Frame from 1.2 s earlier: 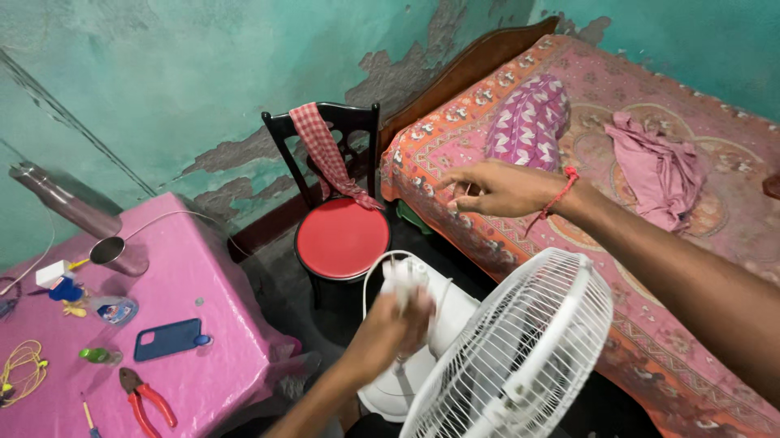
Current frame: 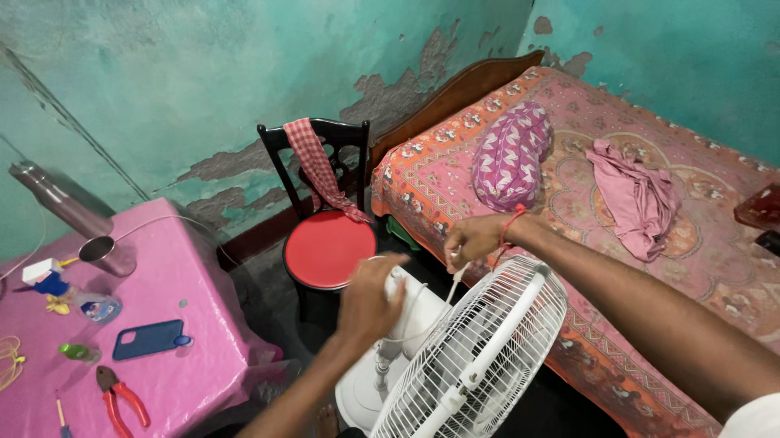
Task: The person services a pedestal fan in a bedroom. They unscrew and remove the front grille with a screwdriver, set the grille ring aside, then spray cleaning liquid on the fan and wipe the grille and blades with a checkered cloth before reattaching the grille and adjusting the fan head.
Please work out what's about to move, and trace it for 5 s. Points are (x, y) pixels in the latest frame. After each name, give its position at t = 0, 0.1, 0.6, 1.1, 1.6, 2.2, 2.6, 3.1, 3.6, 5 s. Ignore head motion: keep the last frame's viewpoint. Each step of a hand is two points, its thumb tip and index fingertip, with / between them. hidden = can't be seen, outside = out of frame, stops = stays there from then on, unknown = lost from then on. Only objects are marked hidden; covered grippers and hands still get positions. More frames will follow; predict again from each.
white fan power cord with plug: (427, 314) (416, 303) (412, 303) (378, 307) stops
left hand: (405, 282)/(402, 259) (381, 278)/(370, 246) (375, 296)/(351, 262) (295, 267)/(290, 243) (209, 311)/(241, 299) outside/(242, 430) outside outside outside outside
right hand: (453, 270)/(452, 275) (462, 276)/(460, 279) (452, 283)/(443, 273) (568, 204)/(551, 193) (637, 363)/(626, 354) (653, 421)/(634, 415) outside outside outside outside

